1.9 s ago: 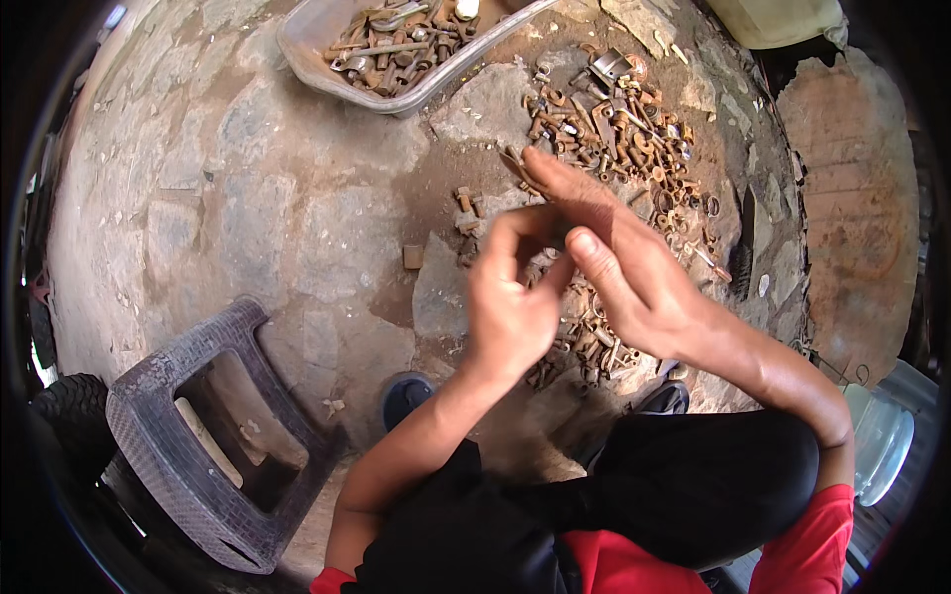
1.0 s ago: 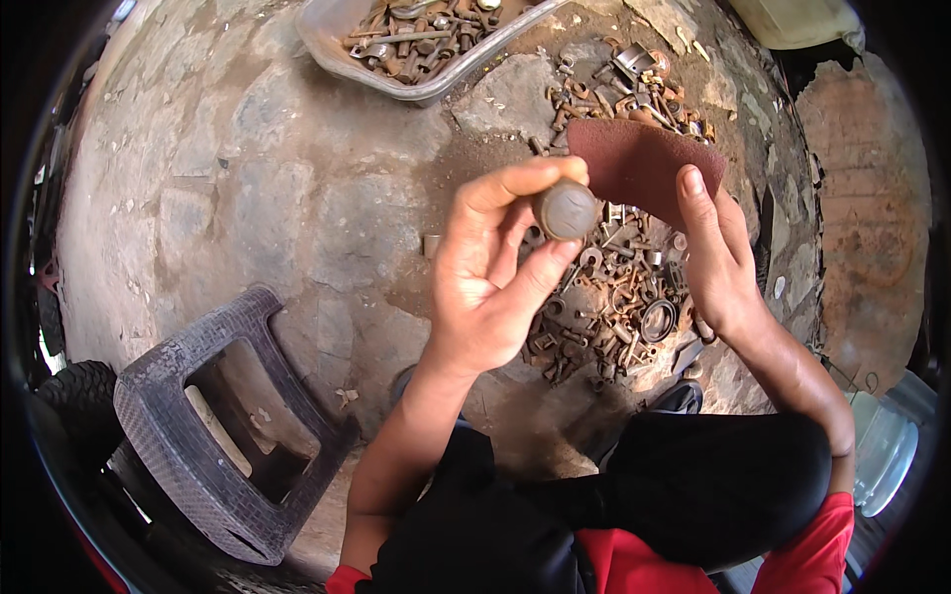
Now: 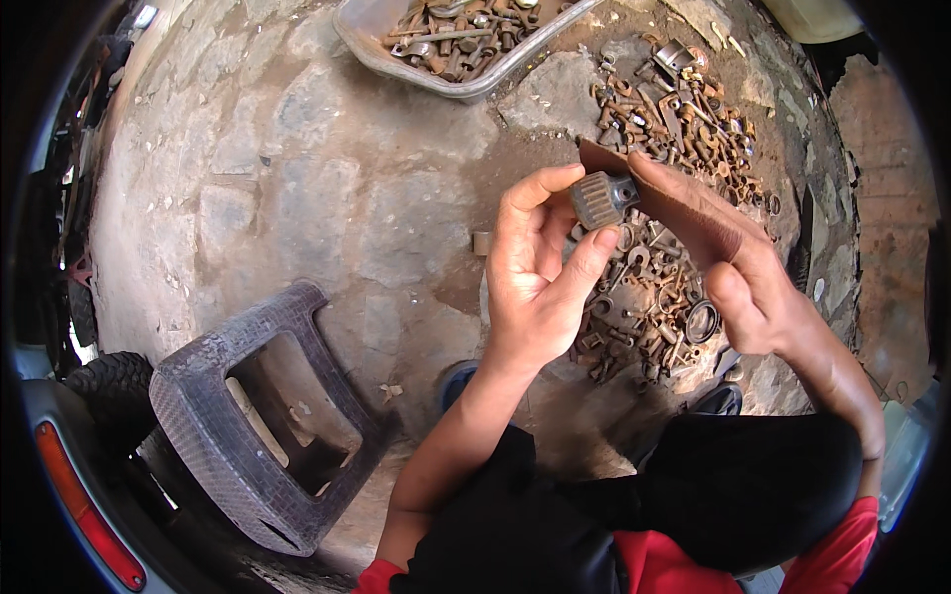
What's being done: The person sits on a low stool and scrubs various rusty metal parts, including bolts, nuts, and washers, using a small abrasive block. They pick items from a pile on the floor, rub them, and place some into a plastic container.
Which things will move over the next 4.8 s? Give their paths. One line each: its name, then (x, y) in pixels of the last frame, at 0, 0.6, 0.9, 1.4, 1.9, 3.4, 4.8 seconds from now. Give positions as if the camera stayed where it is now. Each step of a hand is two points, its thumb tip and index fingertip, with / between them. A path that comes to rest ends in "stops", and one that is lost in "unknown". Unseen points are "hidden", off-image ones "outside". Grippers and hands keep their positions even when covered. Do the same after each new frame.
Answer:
reddish-brown sandpaper piece: (669, 212) (641, 242) (623, 210) (627, 191) (691, 155) (725, 276) hidden
small ribbed metal gear: (600, 199) (597, 216) (611, 211) (605, 216) (435, 3) hidden hidden
flat gray metal plate: hidden hidden hidden hidden hidden (663, 119) (732, 184)
left hand: (613, 238)/(570, 164) (608, 250)/(570, 178) (625, 247)/(594, 203) (611, 233)/(587, 207) (467, 19)/outside (659, 96)/(661, 76) (746, 193)/(722, 180)
right hand: (722, 272)/(643, 169) (642, 329)/(629, 171) (621, 325)/(622, 165) (649, 229)/(619, 168) (745, 174)/(709, 127) (739, 284)/(740, 254) (732, 234)/(754, 196)

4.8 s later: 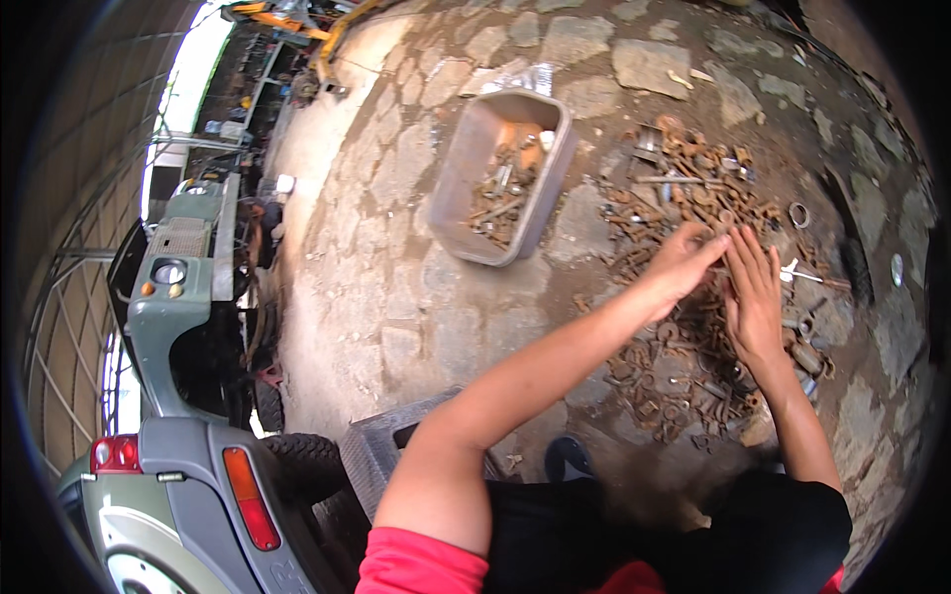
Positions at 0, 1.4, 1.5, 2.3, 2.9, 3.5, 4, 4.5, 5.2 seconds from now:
reddish-brown sandpaper piece: hidden (711, 265) (714, 265) (716, 259) (707, 261) (697, 250) hidden hidden hidden
left hand: (723, 238)/(714, 234) (708, 235)/(683, 220) (705, 234)/(679, 220) (708, 231)/(683, 218) (702, 227)/(672, 211) (693, 223)/(661, 208) (697, 238)/(662, 219) (701, 253)/(650, 235) (699, 253)/(658, 243)
right hand: (730, 281)/(729, 237) (724, 274)/(701, 248) (724, 274)/(699, 252) (725, 270)/(702, 237) (713, 278)/(698, 251) (701, 272)/(687, 242) (701, 291)/(692, 250) (695, 310)/(690, 263) (690, 299)/(689, 257)

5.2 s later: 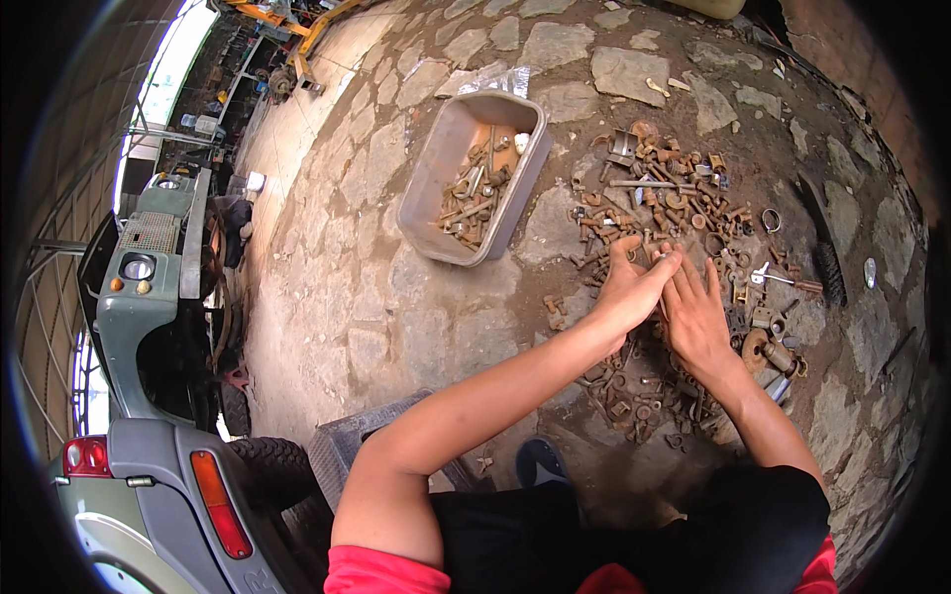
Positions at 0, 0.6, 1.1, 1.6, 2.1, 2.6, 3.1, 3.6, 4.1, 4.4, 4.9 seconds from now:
reddish-brown sandpaper piece: hidden hidden hidden (554, 259) (555, 298) (573, 328) (579, 317) (586, 325) (578, 305) (572, 303) (564, 330)
flat gray metal plate: hidden hidden (630, 220) (562, 270) hidden hidden hidden hidden hidden hidden hidden
left hand: (675, 253)/(631, 243) (672, 254)/(626, 239) (614, 196)/(594, 194) (540, 267)/(573, 242) (518, 292)/(544, 264) (530, 290)/(553, 273) (541, 286)/(567, 272) (550, 297)/(573, 286) (556, 298)/(581, 286) (547, 292)/(570, 281) (539, 299)/(551, 291)
right hand: (663, 299)/(663, 257) (660, 311)/(657, 266) (709, 253)/(698, 197) (578, 267)/(525, 231) (588, 313)/(543, 277) (577, 334)/(551, 294) (589, 328)/(561, 288) (603, 327)/(566, 295) (606, 325)/(568, 293) (603, 321)/(564, 286) (588, 330)/(554, 298)

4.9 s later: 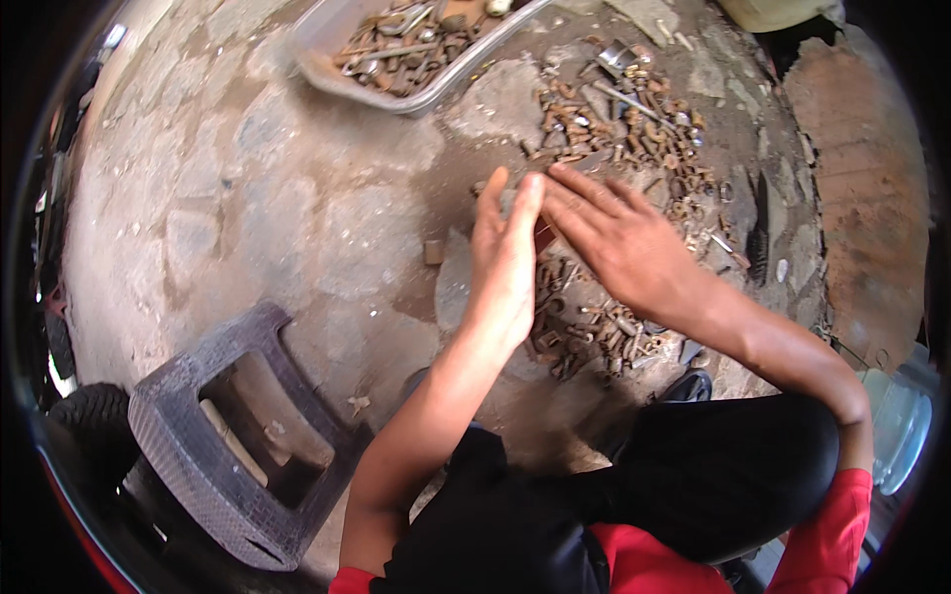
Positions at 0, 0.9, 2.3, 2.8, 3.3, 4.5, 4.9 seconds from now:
reddish-brown sandpaper piece: (545, 233) hidden (536, 234) (559, 251) (562, 225) (606, 192) (574, 131)
flat gray metal plate: hidden (567, 210) hidden hidden hidden (506, 182) hidden
left hand: (517, 182)/(521, 177) (535, 207)/(542, 199) (499, 191)/(518, 182) (521, 205)/(533, 191) (549, 194)/(541, 178) (458, 185)/(473, 184) (529, 12)/(554, 46)
right hand: (580, 241)/(543, 187) (617, 171)/(574, 104) (561, 255)/(531, 197) (580, 254)/(547, 198) (584, 236)/(548, 179) (596, 210)/(568, 147) (576, 147)/(552, 52)

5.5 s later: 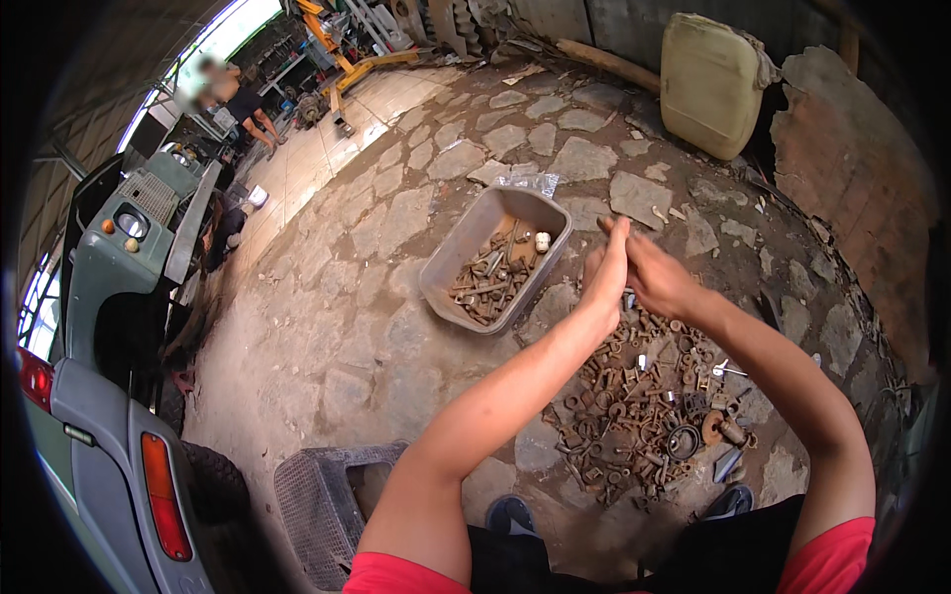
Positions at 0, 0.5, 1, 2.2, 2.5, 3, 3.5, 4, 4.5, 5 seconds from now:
left hand: (616, 210)/(624, 231) (637, 225)/(636, 240) (607, 216)/(598, 225) (599, 226)/(582, 231) (591, 217)/(574, 223) (588, 214)/(587, 221) (604, 223)/(594, 230) (609, 237)/(619, 247) (589, 221)/(599, 227) (580, 224)/(590, 226)
right hand: (621, 261)/(607, 220) (634, 270)/(626, 227) (619, 265)/(609, 229) (605, 276)/(601, 236) (598, 268)/(594, 230) (608, 276)/(598, 235) (612, 271)/(603, 236) (616, 285)/(613, 247) (614, 271)/(605, 234) (608, 277)/(593, 233)

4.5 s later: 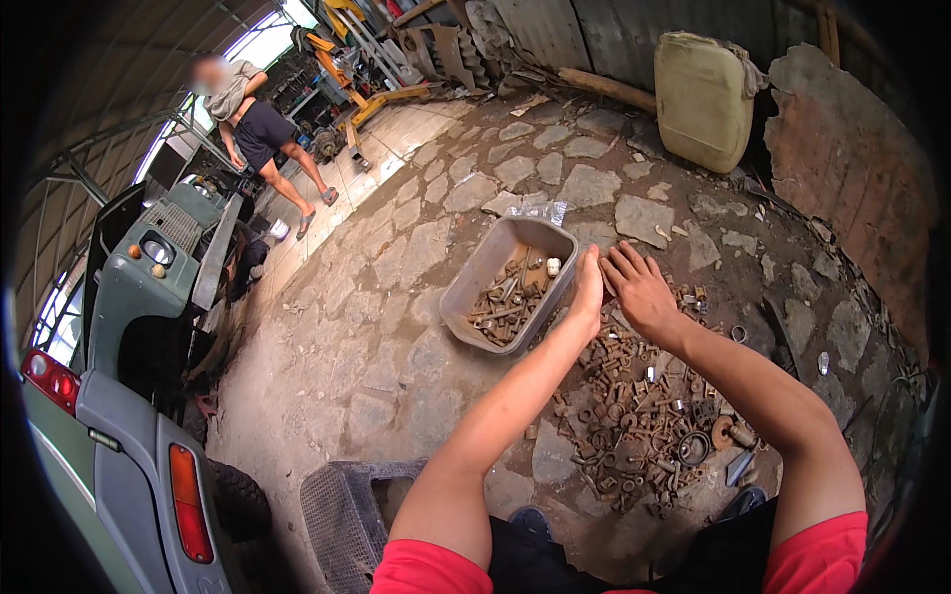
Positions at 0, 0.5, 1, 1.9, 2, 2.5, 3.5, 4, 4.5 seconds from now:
left hand: (591, 247)/(603, 251) (583, 250)/(594, 251) (582, 237)/(585, 241) (595, 243)/(600, 244) (584, 243)/(596, 247) (593, 243)/(595, 248) (593, 244)/(591, 252) (594, 245)/(595, 249) (588, 243)/(584, 252)

